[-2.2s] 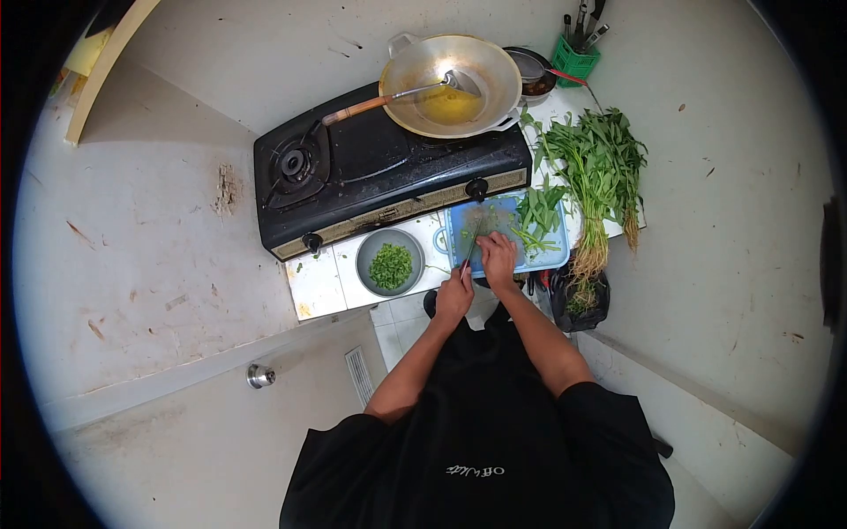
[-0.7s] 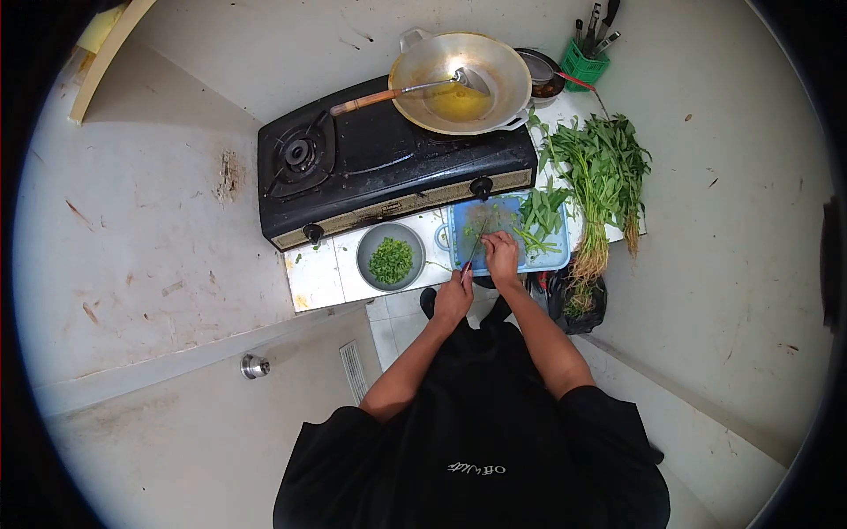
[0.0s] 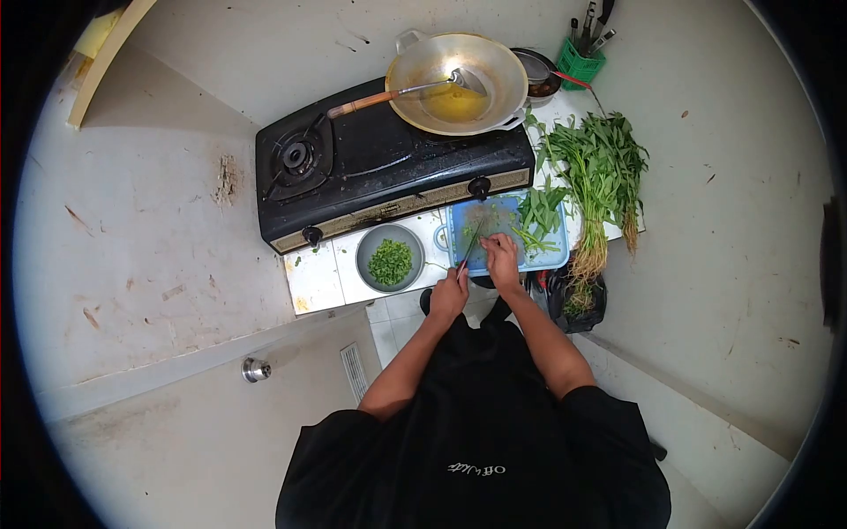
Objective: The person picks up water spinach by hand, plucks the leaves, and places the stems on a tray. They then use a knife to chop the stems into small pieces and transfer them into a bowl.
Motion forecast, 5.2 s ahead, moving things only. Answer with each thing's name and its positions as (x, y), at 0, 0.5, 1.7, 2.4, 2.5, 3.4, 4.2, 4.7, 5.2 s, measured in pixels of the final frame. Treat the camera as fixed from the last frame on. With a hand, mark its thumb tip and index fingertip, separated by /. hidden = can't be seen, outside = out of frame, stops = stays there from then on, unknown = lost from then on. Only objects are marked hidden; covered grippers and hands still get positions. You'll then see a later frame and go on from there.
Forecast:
kitchen knife with red handle: (468, 251) (472, 257) (474, 261) (475, 252) (476, 250) (475, 261) (478, 258) (471, 269) (478, 257)
left hand: (464, 269)/(454, 271) (471, 269)/(462, 274) (473, 272)/(463, 277) (473, 268)/(462, 273) (474, 264)/(463, 271) (472, 279)/(463, 283) (478, 273)/(467, 277) (470, 285)/(459, 288) (475, 271)/(465, 276)

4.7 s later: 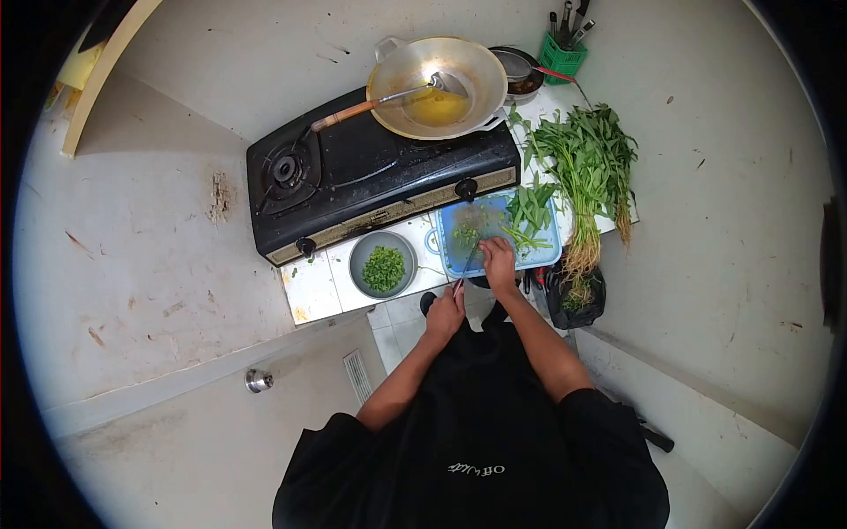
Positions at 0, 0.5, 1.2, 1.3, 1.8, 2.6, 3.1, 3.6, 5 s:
kitchen knife with red handle: (463, 271) (469, 258) (467, 268) (468, 264) (474, 255) (471, 267) (470, 270) (470, 264) (467, 251)
left hand: (463, 287)/(452, 291) (466, 273)/(457, 278) (464, 283)/(455, 286) (465, 282)/(456, 285) (469, 273)/(459, 278) (468, 280)/(458, 285) (467, 284)/(456, 288) (467, 277)/(459, 280) (465, 266)/(454, 271)

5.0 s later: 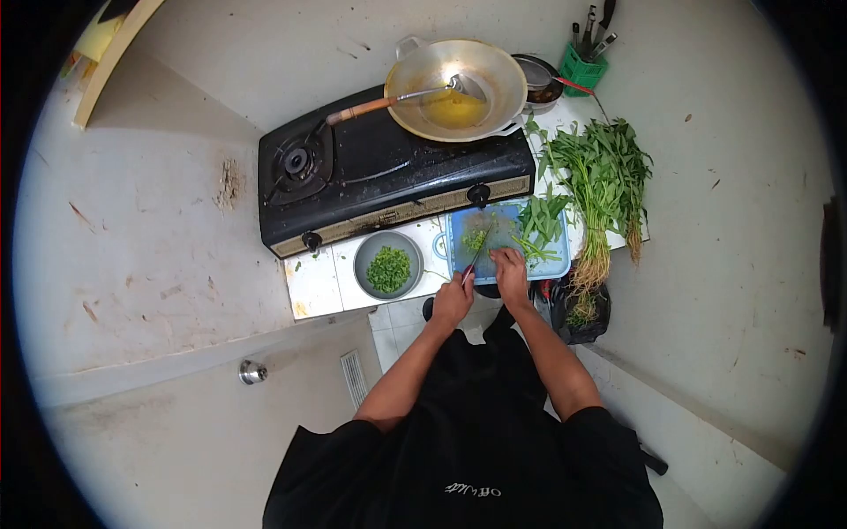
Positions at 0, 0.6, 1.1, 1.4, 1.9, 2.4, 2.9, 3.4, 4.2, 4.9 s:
kitchen knife with red handle: (475, 258) (476, 269) (481, 274) (482, 255) (483, 266) (480, 269) (479, 260) (486, 253) (482, 267) (487, 260)
left hand: (471, 273)/(460, 277) (475, 284)/(465, 290) (482, 292)/(474, 298) (482, 272)/(474, 280) (481, 283)/(472, 290) (477, 286)/(466, 292) (478, 275)/(469, 282) (486, 267)/(477, 273) (479, 282)/(469, 287) (484, 279)/(473, 285)

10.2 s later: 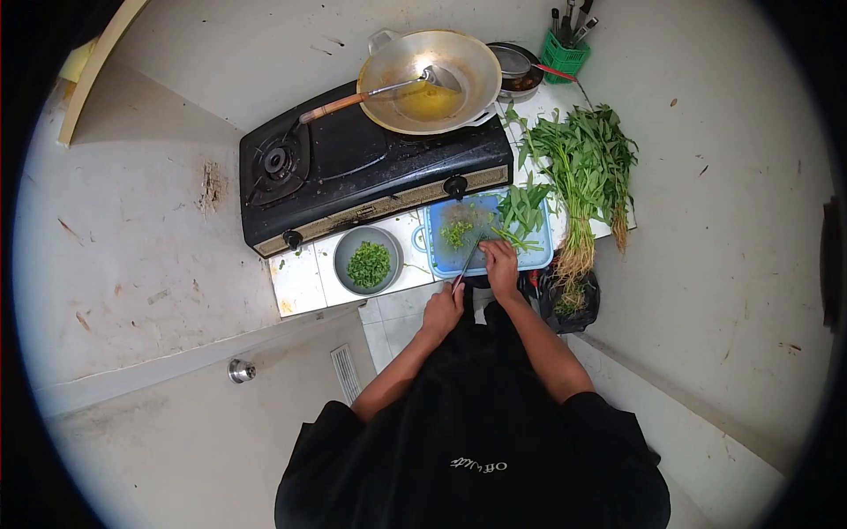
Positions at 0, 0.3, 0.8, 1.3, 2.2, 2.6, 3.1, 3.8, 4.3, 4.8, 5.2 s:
kitchen knife with red handle: (464, 267) (466, 255) (470, 255) (463, 263) (467, 266) (470, 262) (474, 258) (459, 254) (457, 255) (456, 259) (448, 252)
small bunch of water spinach stems: (516, 239) (516, 239) (516, 239) (516, 239) (516, 239) (516, 239) (516, 239) (516, 239) (506, 235) (494, 239) (494, 241)
left hand: (462, 283)/(450, 288) (462, 269)/(453, 274) (469, 270)/(459, 275) (461, 280)/(450, 285) (463, 284)/(452, 288) (467, 279)/(457, 282) (471, 274)/(461, 277) (457, 270)/(449, 277) (453, 271)/(442, 276) (454, 274)/(444, 279) (447, 264)/(436, 270)
right hand: (487, 247)/(483, 242) (487, 245)/(483, 240) (487, 246)/(483, 241) (487, 244)/(488, 232) (487, 245)/(490, 236) (486, 254)/(489, 235) (486, 257)/(489, 240) (485, 251)/(484, 239) (511, 238)/(512, 230) (495, 239)/(493, 232) (492, 241)/(492, 234)

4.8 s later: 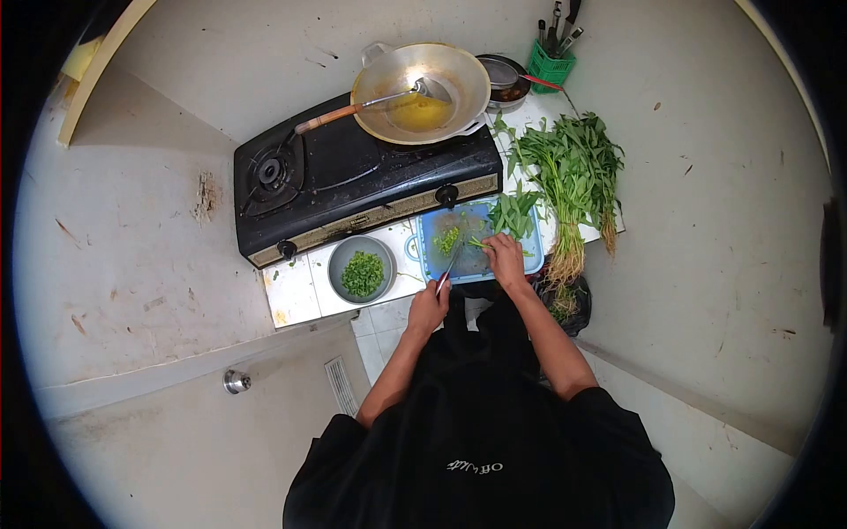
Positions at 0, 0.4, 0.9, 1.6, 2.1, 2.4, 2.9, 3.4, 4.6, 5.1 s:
small bunch of water spinach stems: (486, 246) (485, 248) (477, 244) (470, 246) stops
right hand: (486, 246)/(484, 239) (484, 248)/(483, 241) (476, 245)/(475, 238) (470, 246)/(468, 238) (469, 250)/(466, 240) stops

